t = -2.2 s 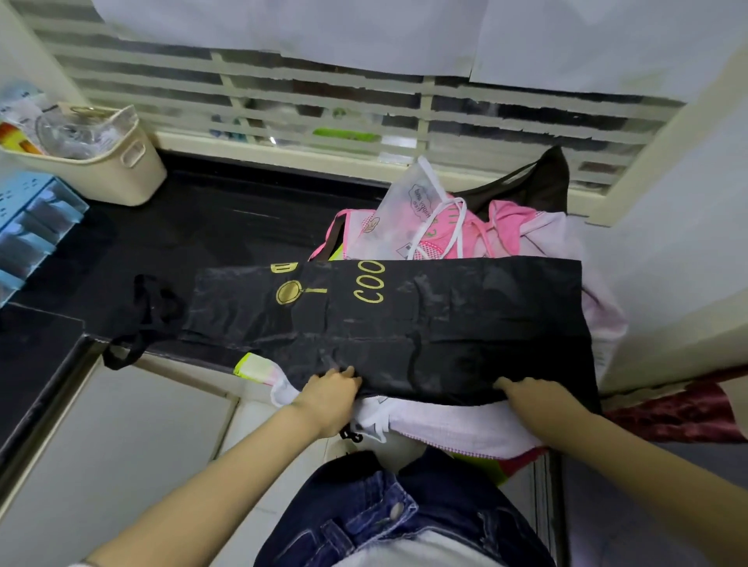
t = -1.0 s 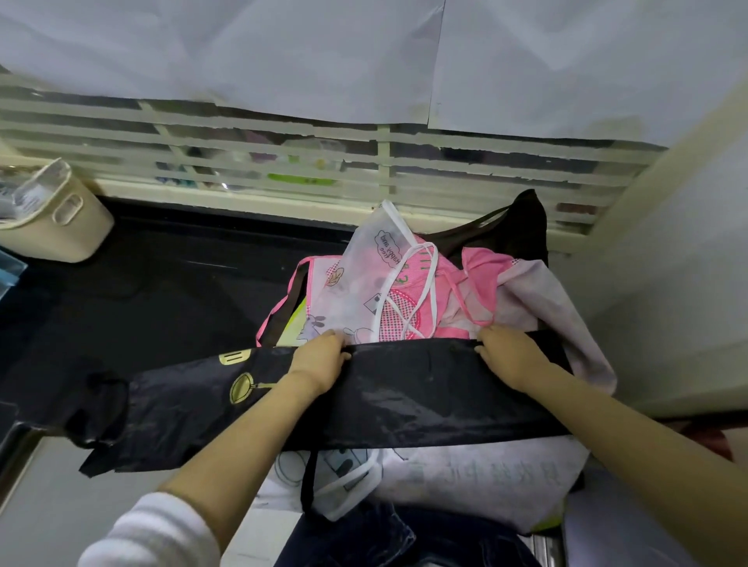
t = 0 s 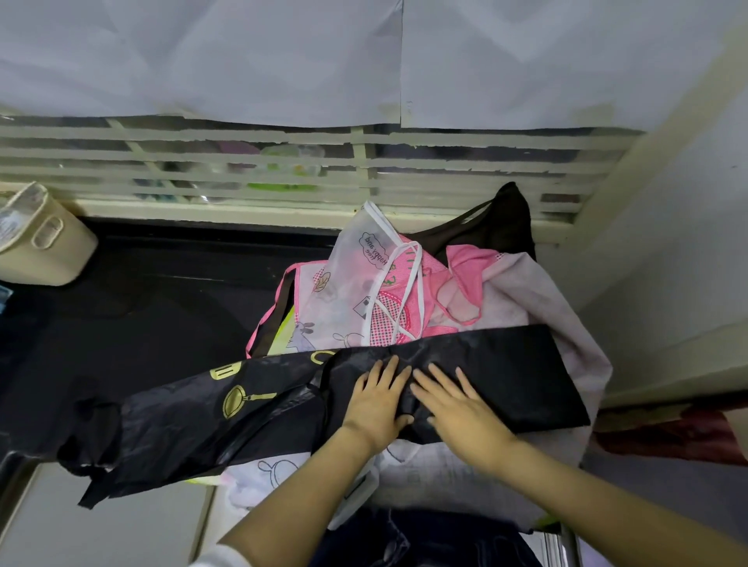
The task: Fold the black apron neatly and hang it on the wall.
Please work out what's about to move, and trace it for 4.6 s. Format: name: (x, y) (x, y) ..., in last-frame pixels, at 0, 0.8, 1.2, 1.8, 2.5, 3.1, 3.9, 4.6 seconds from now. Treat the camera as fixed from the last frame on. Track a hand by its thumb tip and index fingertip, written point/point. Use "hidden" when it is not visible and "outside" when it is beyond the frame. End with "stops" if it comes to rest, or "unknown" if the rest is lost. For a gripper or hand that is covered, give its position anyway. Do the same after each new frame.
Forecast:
black apron with gold print: (345, 395) (345, 405) (343, 403) (329, 405) (326, 404) (325, 407) (324, 406) (298, 411)
left hand: (412, 410)/(408, 358) (358, 394)/(363, 367) (269, 417)/(267, 397) (242, 436)/(240, 434) (224, 426)/(218, 417) (188, 460)/(192, 447) (225, 439)/(236, 393) (225, 438)/(243, 386)
right hand: (443, 443)/(425, 397) (479, 394)/(456, 361) (385, 408)/(350, 380) (307, 356)/(316, 367) (299, 384)/(300, 357) (284, 382)/(294, 355) (283, 377)/(294, 354) (292, 359)/(299, 370)

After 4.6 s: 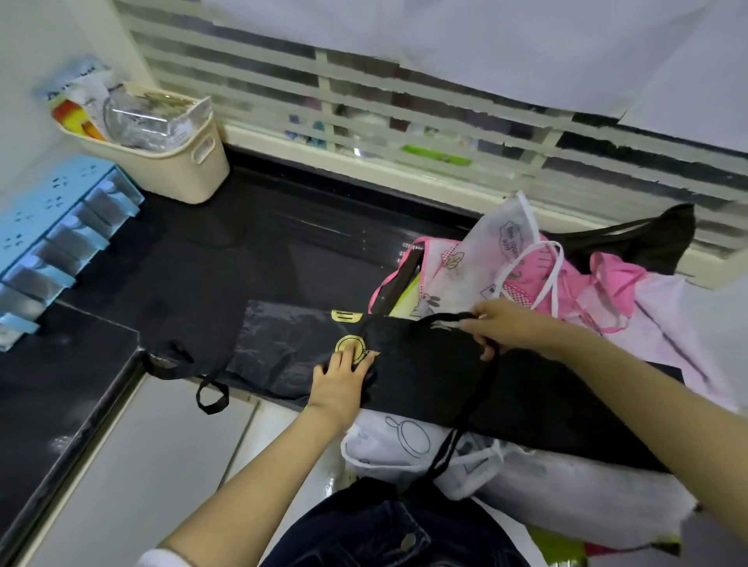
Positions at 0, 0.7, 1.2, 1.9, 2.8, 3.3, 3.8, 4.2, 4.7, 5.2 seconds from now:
black apron with gold print: (442, 374) (440, 367) (455, 374) (454, 376) (444, 372) (455, 376) (469, 379) (471, 378) (501, 385) (571, 400)
left hand: (348, 384)/(371, 339) (372, 348)/(381, 321) (395, 353)/(396, 320) (405, 337)/(404, 323) (389, 335)/(395, 339) (413, 365)/(424, 322) (447, 396)/(451, 360) (582, 432)/(583, 395) (592, 448)/(592, 396) (659, 337)/(672, 341)
right hand: (460, 321)/(465, 334) (427, 250)/(412, 237) (421, 303)/(419, 296) (427, 304)/(441, 309) (394, 521)/(396, 490) (467, 419)/(464, 377) (604, 400)/(595, 363) (672, 421)/(677, 402) (692, 404)/(696, 406) (683, 320)/(688, 307)

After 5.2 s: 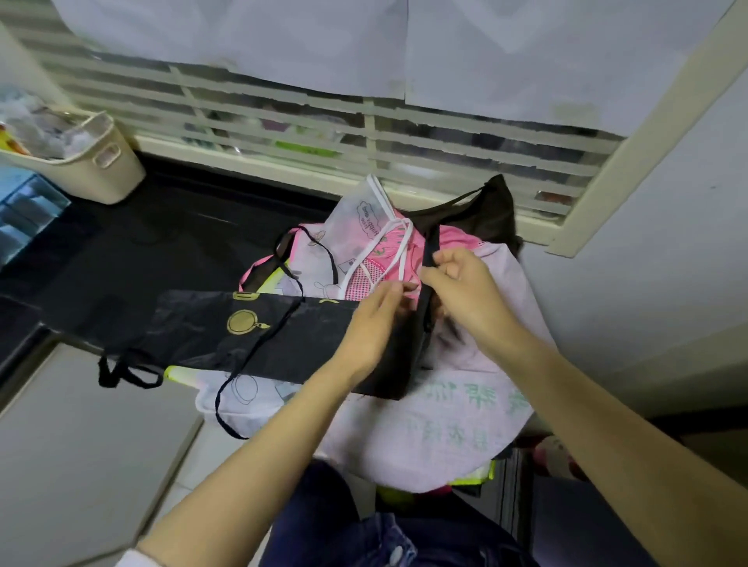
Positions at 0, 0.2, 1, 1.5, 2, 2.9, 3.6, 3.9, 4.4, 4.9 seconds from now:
black apron with gold print: (316, 339) (297, 338) (247, 340) (271, 329) (369, 344) (355, 346) (348, 345) (348, 344) (347, 347) (353, 349)
left hand: (400, 283)/(421, 288) (338, 244)/(342, 265) (207, 314)/(205, 324) (242, 311)/(242, 305) (350, 324)/(339, 316) (283, 336)/(276, 336) (253, 332)/(251, 342) (248, 339)/(244, 326) (336, 366)/(329, 327) (335, 366)/(331, 328)
right hand: (418, 267)/(426, 256) (325, 267)/(327, 253) (329, 334)/(357, 312) (363, 313)/(381, 293) (483, 340)/(500, 321) (368, 351)/(369, 318) (354, 340)/(357, 310) (350, 340)/(355, 310) (367, 370)/(360, 341) (449, 327)/(450, 310)

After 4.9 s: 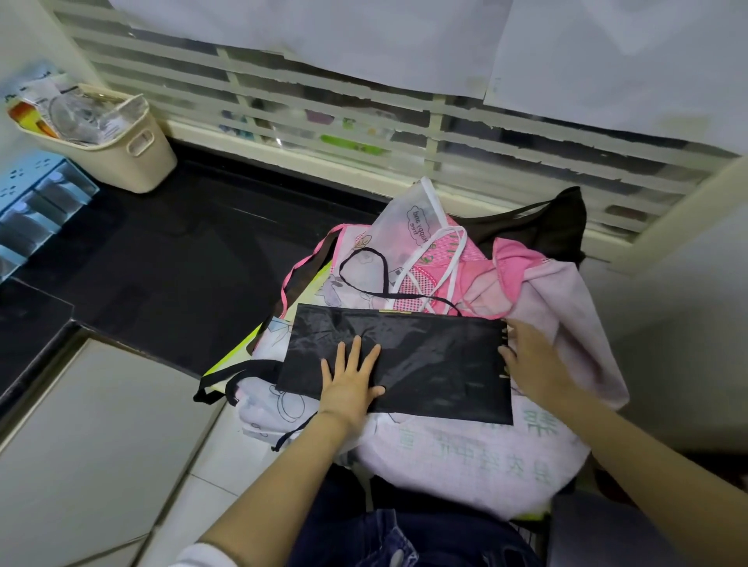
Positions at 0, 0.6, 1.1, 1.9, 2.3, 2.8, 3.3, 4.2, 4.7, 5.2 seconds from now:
black apron with gold print: (400, 364) (408, 383) (407, 386) (405, 380) (407, 384) (406, 383) (400, 387) (378, 408) (361, 407) (348, 387)
left hand: (381, 381)/(376, 340) (442, 414)/(446, 375) (436, 438)/(441, 391) (327, 418)/(323, 403) (372, 419)/(368, 432) (369, 485)/(368, 474) (396, 459)/(405, 403) (367, 483)/(377, 462) (366, 480)/(390, 441) (327, 427)/(341, 447)
right hand: (504, 347)/(505, 328) (510, 427)/(523, 417) (474, 345)/(483, 349) (421, 403)/(408, 367) (421, 400)/(407, 363) (445, 397)/(434, 361) (507, 414)/(498, 380) (472, 474)/(443, 455) (435, 483)/(426, 469) (415, 434)/(399, 407)

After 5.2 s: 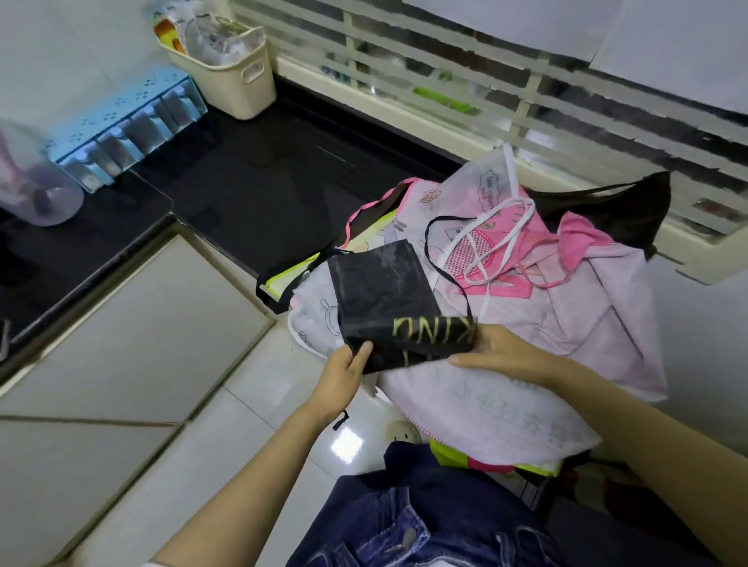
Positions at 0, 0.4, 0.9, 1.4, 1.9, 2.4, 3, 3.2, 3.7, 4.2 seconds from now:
black apron with gold print: (395, 310) (388, 304) (418, 324) (413, 327) (415, 324) (410, 326) (413, 329) (414, 328) (408, 323) (416, 341)
left hand: (369, 340)/(377, 361) (359, 339)/(362, 335) (377, 338)/(379, 346) (373, 327)/(372, 337) (367, 317)/(365, 307) (362, 246)/(373, 237) (400, 330)/(389, 305) (396, 330)/(393, 298) (382, 365)/(404, 323) (384, 381)/(401, 363)
right hand: (448, 362)/(438, 337) (433, 322)/(449, 336) (452, 328)/(458, 334) (449, 319)/(460, 318) (434, 313)/(422, 274) (408, 310)/(403, 275) (436, 340)/(444, 325) (445, 328)/(437, 295) (438, 378)/(430, 334) (448, 381)/(443, 373)

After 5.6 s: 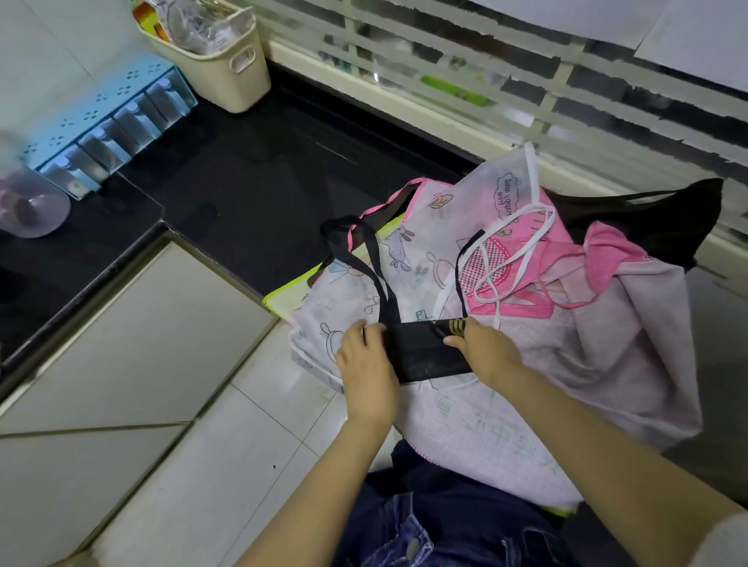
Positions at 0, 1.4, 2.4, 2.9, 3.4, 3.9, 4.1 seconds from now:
black apron with gold print: (427, 348) (417, 350) (440, 329) (433, 397) stops
left hand: (373, 362)/(379, 331) (417, 379)/(408, 331) (412, 340)/(439, 309) (405, 426)/(441, 395) (392, 418)/(443, 395) (395, 417)/(447, 389) (393, 415)/(443, 383)
right hand: (445, 332)/(468, 330) (447, 360)/(432, 321) (454, 384)/(444, 358) (429, 465)/(419, 426) (458, 372)/(461, 372) (446, 372)/(458, 382) (445, 373)/(469, 398)

